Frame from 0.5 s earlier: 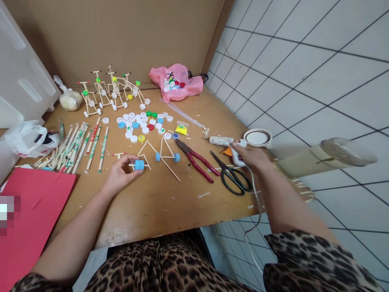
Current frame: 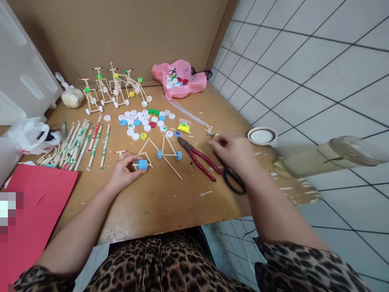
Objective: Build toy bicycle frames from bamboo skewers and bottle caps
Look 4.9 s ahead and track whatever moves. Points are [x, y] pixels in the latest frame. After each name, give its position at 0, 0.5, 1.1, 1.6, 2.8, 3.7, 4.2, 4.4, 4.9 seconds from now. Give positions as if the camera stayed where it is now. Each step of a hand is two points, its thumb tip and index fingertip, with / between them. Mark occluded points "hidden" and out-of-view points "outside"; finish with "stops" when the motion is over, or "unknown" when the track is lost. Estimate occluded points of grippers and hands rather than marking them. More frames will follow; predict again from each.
blue bottle-cap wheel on skewer axle: [143, 165] [132, 154] [126, 150] [139, 160] [143, 166] stops
U-shaped bamboo frame: [141, 154] [141, 154] [143, 163] [154, 147] [148, 151] stops
left hand: [145, 169]/[142, 160] [134, 158]/[128, 150] [130, 154]/[124, 146] [143, 164]/[138, 157] [143, 169]/[143, 163] [144, 170]/[143, 163] [144, 170]/[144, 162] [144, 171]/[143, 161] [133, 160]/[134, 162]
right hand: [209, 142]/[209, 146] [150, 160]/[150, 162] [159, 165]/[158, 166] [161, 158]/[163, 156] [153, 159]/[152, 163] stops

